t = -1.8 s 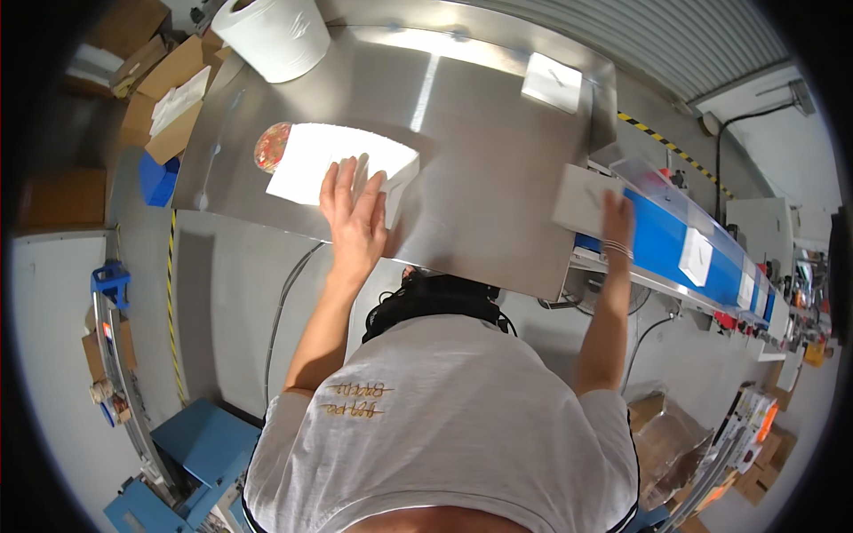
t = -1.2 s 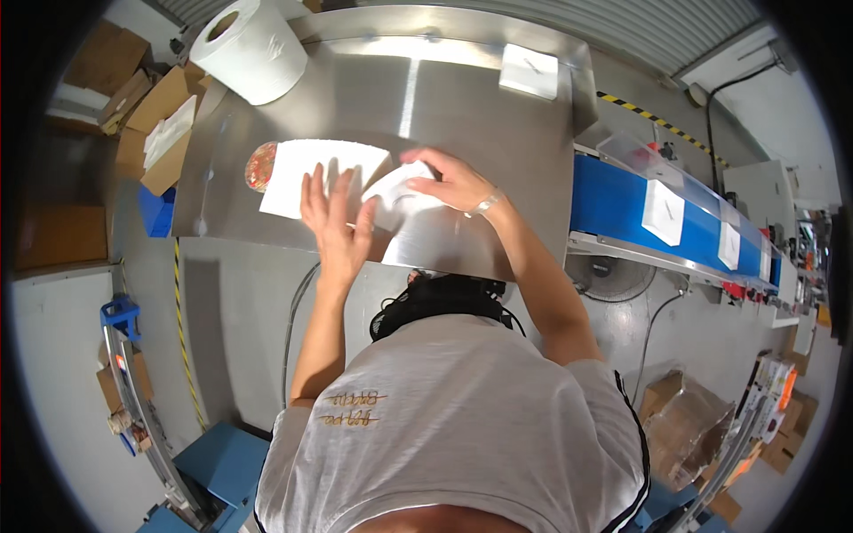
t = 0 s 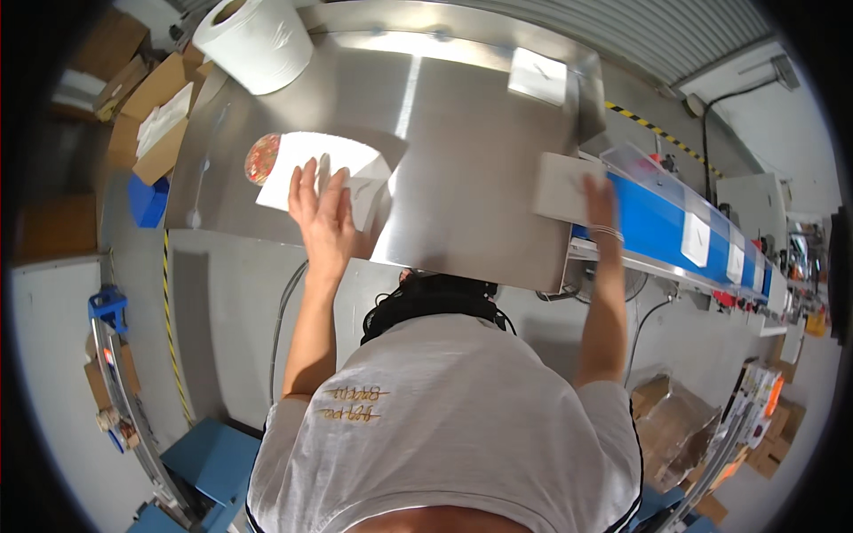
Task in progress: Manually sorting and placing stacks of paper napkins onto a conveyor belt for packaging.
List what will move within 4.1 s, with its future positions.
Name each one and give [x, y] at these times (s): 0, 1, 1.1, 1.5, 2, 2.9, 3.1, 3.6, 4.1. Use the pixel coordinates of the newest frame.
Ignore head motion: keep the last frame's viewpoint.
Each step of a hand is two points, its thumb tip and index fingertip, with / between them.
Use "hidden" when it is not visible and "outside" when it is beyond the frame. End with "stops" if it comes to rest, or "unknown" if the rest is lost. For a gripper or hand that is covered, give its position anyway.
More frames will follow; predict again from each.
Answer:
fanned stack of white napkins: [327, 173] [313, 176] [302, 187] [297, 181] [295, 179] [301, 182] stops
white napkin bundle: [569, 188] [670, 221] [670, 221] [670, 221] [670, 221] [670, 221] [670, 221] hidden hidden
white napkin bundle: hidden [576, 186] [590, 185] [729, 243] [729, 243] [729, 243] [729, 243] [729, 243] hidden
white napkin bundle: hidden hidden hidden [316, 202] [341, 191] [572, 184] [597, 187] [674, 225] [674, 225]
white napkin bundle: hidden hidden hidden hidden hidden hidden hidden [327, 211] [593, 188]
left hand: [328, 209]/[329, 188] [314, 208]/[315, 189] [318, 207]/[319, 189] [322, 208]/[329, 192] [322, 203]/[324, 192] [304, 202]/[306, 181] [310, 204]/[311, 185] [321, 204]/[303, 179] [302, 204]/[296, 184]
right hand: [572, 189]/[567, 173] [581, 187]/[577, 170] [602, 185]/[623, 178] [379, 188]/[374, 161] [358, 202]/[354, 176] [593, 191]/[591, 174] [599, 181]/[623, 176] [359, 182]/[361, 162] [602, 180]/[626, 175]

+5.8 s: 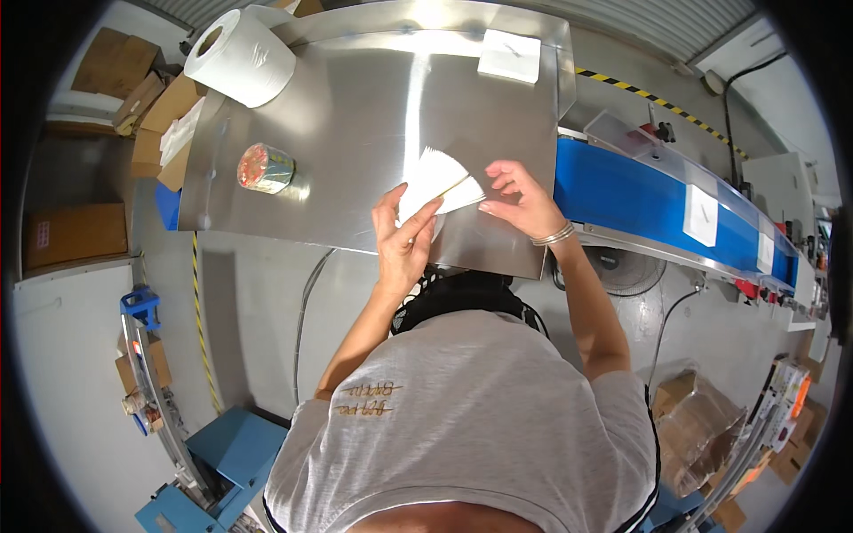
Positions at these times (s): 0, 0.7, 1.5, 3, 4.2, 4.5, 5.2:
fanned stack of white napkins: [436, 184] [442, 186] [433, 181] [469, 182] hidden hidden hidden
white napkin bundle: hidden [616, 193] [730, 240] [730, 240] hidden hidden hidden
white napkin bundle: hidden hidden [498, 233] [667, 207] [811, 314] [811, 314] hidden
white napkin bundle: hidden hidden hidden hidden [741, 247] [785, 312] [785, 312]
left hand: [431, 223]/[440, 204] [427, 209]/[428, 187] [429, 221]/[437, 204] [428, 217]/[444, 197] [553, 212]/[557, 196] [546, 200]/[551, 194] [566, 202]/[573, 203]
right hand: [490, 208]/[495, 170] [628, 190]/[634, 189] [469, 213]/[466, 178] [662, 184]/[667, 183] [716, 217]/[724, 222] [610, 289]/[605, 290] [466, 332]/[466, 332]

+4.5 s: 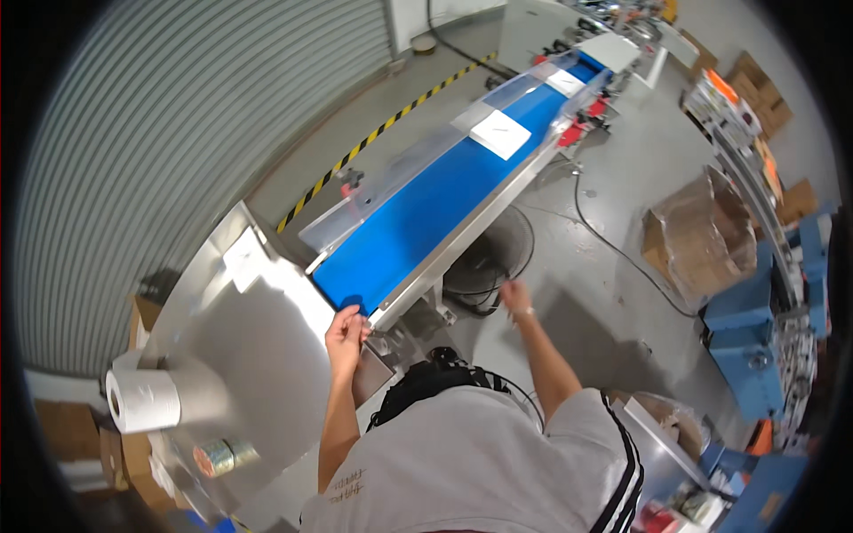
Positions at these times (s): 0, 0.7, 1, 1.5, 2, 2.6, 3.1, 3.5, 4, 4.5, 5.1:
left hand: [356, 318]/[356, 309] [368, 302]/[373, 296] [369, 295]/[375, 288] [447, 346]/[451, 332] [591, 473]/[602, 466] [592, 470]/[590, 465] [579, 478]/[583, 475] [604, 491]/[607, 484] [604, 489]/[599, 484] [607, 492]/[601, 486] [604, 489]/[596, 481]
right hand: [497, 283]/[497, 287] [457, 422]/[460, 421] [462, 440]/[463, 440] [470, 489]/[471, 486] [481, 532]/[481, 530] [594, 523]/[599, 517] [628, 490]/[623, 491] stops

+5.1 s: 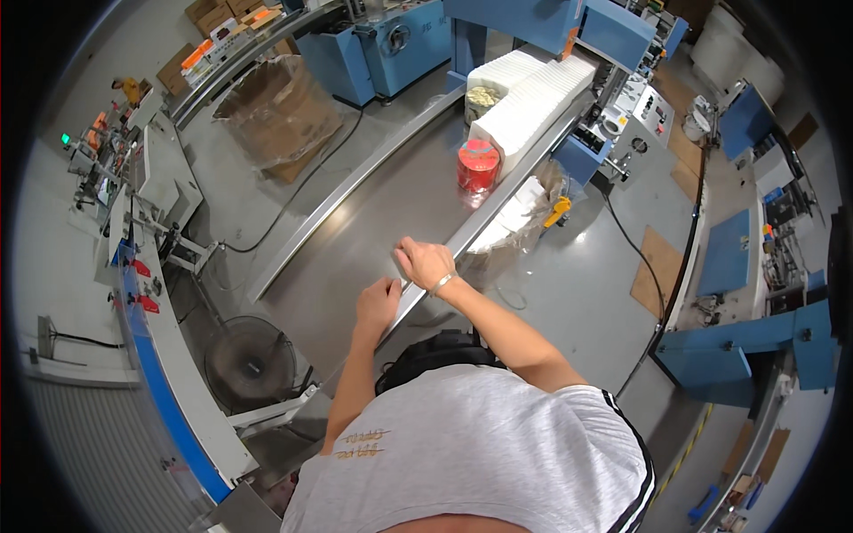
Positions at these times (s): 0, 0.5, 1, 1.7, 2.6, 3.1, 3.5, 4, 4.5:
red can: [477, 165] [477, 165] [477, 165] [477, 165] [477, 165] [477, 165] [477, 165] [464, 172] [389, 175]
left hand: [396, 282]/[390, 291] [386, 285]/[382, 294] [402, 263]/[399, 271] [395, 266]/[395, 273] [401, 262]/[400, 271] [400, 266]/[399, 273] [456, 199]/[433, 175] [469, 190]/[444, 161] [420, 186]/[398, 166]
right hand: [398, 253]/[403, 249] [428, 255]/[423, 249] [487, 171]/[482, 156] [496, 169]/[485, 157] [496, 172]/[485, 157] [498, 179]/[486, 161] [492, 176]/[478, 153] stops

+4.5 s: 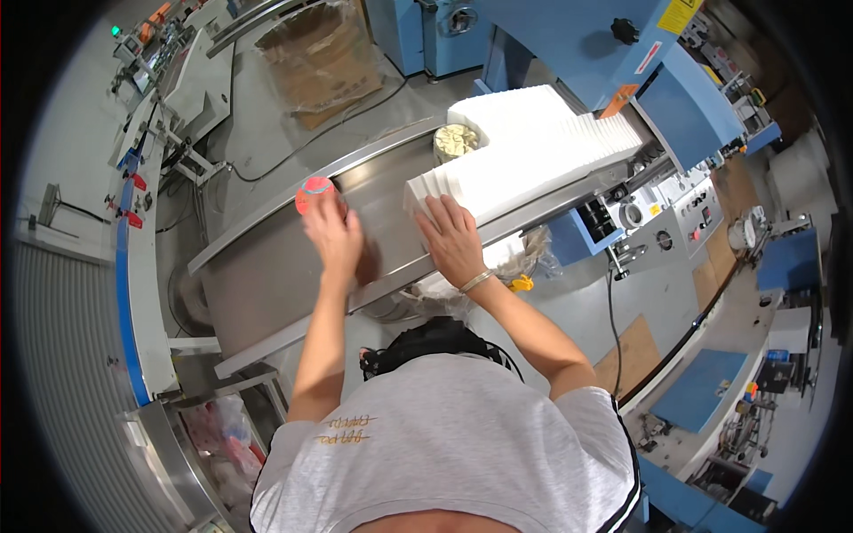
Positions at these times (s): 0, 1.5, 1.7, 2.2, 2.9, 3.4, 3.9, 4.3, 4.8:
red can: [320, 201] [318, 203] [318, 203] [318, 203] [318, 203] [318, 203] [318, 203] [320, 205] [328, 180]
long row of white napkins: [513, 172] [513, 172] [513, 172] [507, 174] [504, 173] [498, 178] [490, 177] [500, 175] [498, 174]
left hand: [356, 217]/[336, 191] [435, 253]/[420, 228] [431, 251]/[413, 225] [429, 246]/[405, 220] [436, 247]/[408, 219] [438, 249]/[410, 220] [441, 248]/[414, 217] [444, 246]/[434, 233] [452, 239]/[438, 221]
right hand: [431, 239]/[420, 214] [402, 147]/[412, 126] [410, 195]/[416, 186] [452, 272]/[449, 252] [462, 269]/[454, 250] [464, 271]/[455, 251] [423, 227]/[423, 197] [314, 215]/[314, 168] [332, 153]/[294, 191]

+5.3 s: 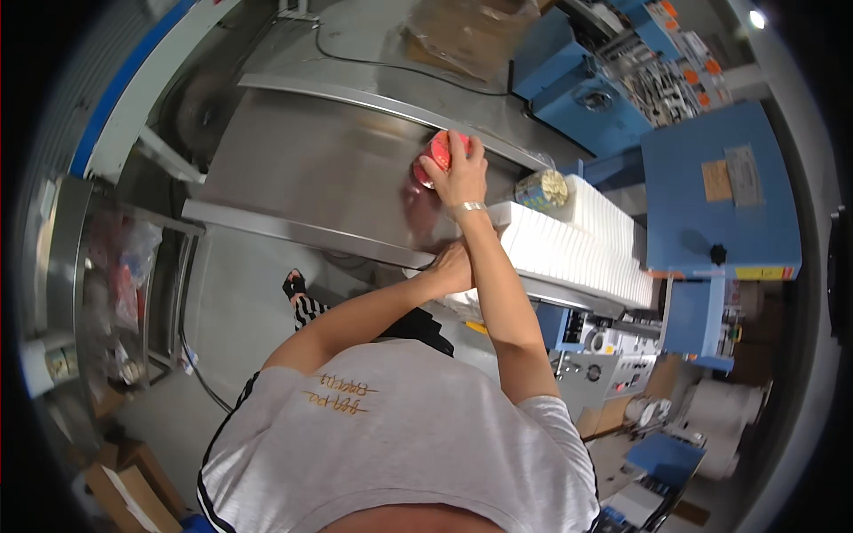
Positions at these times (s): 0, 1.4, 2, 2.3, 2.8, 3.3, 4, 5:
long row of white napkins: [566, 256] [554, 255] [557, 255] [556, 254] [549, 249] [540, 241] [448, 213] [437, 196]
left hand: [494, 267]/[493, 236] [475, 260]/[473, 212] [475, 259]/[474, 212] [474, 258]/[474, 212] [475, 266]/[477, 219] [501, 231]/[482, 213] [318, 187]/[318, 176] [332, 186]/[316, 165]
right hand: [422, 167]/[449, 132] [597, 299]/[615, 295] [601, 300]/[617, 290] [603, 298]/[614, 289] [613, 281]/[607, 286] [604, 272]/[605, 282] [493, 252]/[515, 235] [431, 153]/[468, 136]

